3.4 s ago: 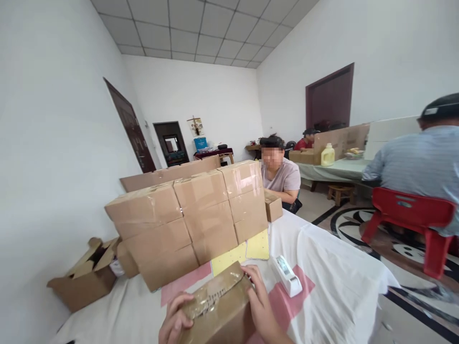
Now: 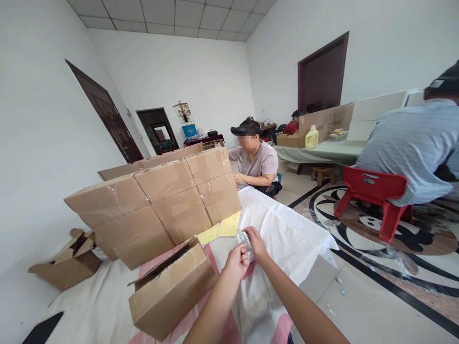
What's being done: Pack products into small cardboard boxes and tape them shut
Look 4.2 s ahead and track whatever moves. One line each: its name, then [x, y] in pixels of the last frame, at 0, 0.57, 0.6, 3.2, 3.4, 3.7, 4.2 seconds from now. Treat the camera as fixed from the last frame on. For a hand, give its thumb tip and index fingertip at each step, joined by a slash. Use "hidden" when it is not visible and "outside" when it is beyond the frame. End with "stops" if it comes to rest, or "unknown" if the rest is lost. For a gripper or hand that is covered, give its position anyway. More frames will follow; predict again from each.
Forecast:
strip of clear tape: hidden hidden hidden hidden [248, 262] [196, 270] [167, 288]
right hand: [249, 230]/[244, 233] [245, 230]/[244, 232] [244, 230]/[244, 232] [244, 234]/[242, 233] [244, 234]/[243, 233] [231, 236]/[231, 235] [171, 285]/[168, 289]

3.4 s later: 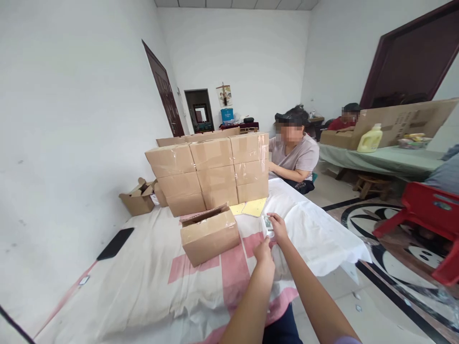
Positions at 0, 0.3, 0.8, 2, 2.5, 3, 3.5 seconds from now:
strip of clear tape: [269, 239] [228, 227] [208, 230] [213, 217] stops
left hand: [269, 235]/[266, 243] [226, 227]/[233, 232] [203, 229]/[213, 235] [210, 230]/[209, 222] stops
right hand: [269, 216]/[268, 215] [260, 212]/[259, 213] [211, 229]/[209, 231] [217, 218]/[217, 220] [218, 220]/[216, 220] [218, 220]/[211, 214] [216, 214]/[213, 211]

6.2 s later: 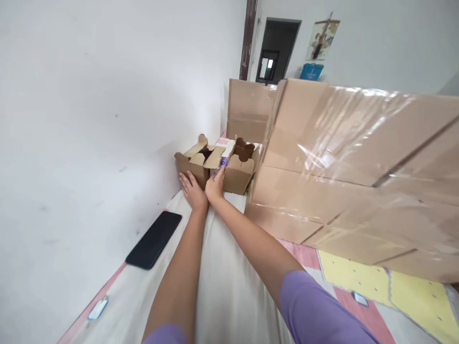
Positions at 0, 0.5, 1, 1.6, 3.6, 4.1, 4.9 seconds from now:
purple tissue pack: [223, 156] [222, 158] [221, 161] [226, 155] hidden outside outside
open cardboard box with notched flaps: [196, 164] [198, 164] [197, 162] [196, 160] [206, 168] stops
right hand: [209, 175]/[219, 164] [216, 172]/[218, 163] [221, 174]/[219, 167] [222, 169]/[216, 168] unknown

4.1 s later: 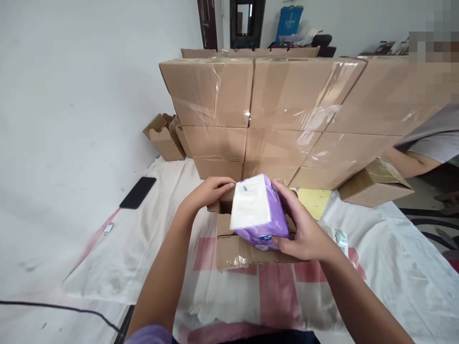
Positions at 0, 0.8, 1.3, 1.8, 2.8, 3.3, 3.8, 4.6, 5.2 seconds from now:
small cardboard box with tape marks: [247, 234] [260, 237] [254, 238] [255, 237] [257, 236] [259, 235] [258, 234] [256, 224] [254, 227]
purple tissue pack: [258, 212] [254, 222] [251, 225] [251, 228] [249, 228] [251, 227] [251, 227] hidden hidden
left hand: [233, 184]/[238, 189] [224, 208]/[230, 214] [227, 230]/[220, 233] [229, 230]/[217, 234] [202, 225]/[214, 217] [211, 215]/[215, 204] [227, 205]/[214, 180] [222, 213]/[226, 211] [228, 223]/[220, 218]
right hand: [270, 233]/[274, 182] [268, 232]/[245, 205] [266, 230]/[237, 211] [259, 233]/[239, 219] [254, 231]/[255, 227] [299, 218]/[284, 209] [299, 228]/[283, 218] [284, 230]/[287, 206] [290, 235]/[287, 205]

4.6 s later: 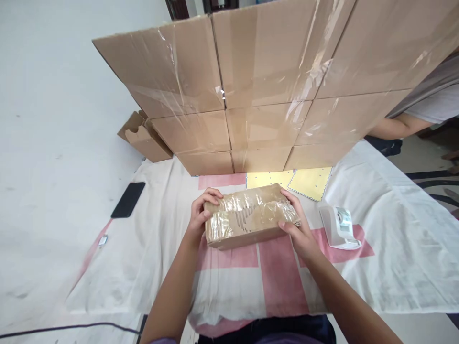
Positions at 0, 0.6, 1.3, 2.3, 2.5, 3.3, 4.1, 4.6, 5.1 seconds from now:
small cardboard box with tape marks: [250, 216] [247, 219] [243, 218] [253, 223] [242, 229] stops
white tape dispenser: [341, 227] [341, 227] [341, 227] [345, 228] [346, 231] [351, 235] [348, 234] [348, 234] [344, 231]
left hand: [208, 211]/[214, 208] [218, 220]/[209, 215] [218, 209]/[220, 201] [260, 256]/[273, 244] [344, 285]/[363, 269] [361, 247]/[354, 245] [364, 238]/[360, 239] [364, 253]/[363, 256] [406, 291]/[380, 283]
right hand: [279, 218]/[280, 191] [287, 222]/[281, 190] [288, 217]/[285, 193] [361, 207]/[347, 203] [362, 211]/[349, 205] [364, 213]/[348, 214] [366, 212]/[349, 208] stops

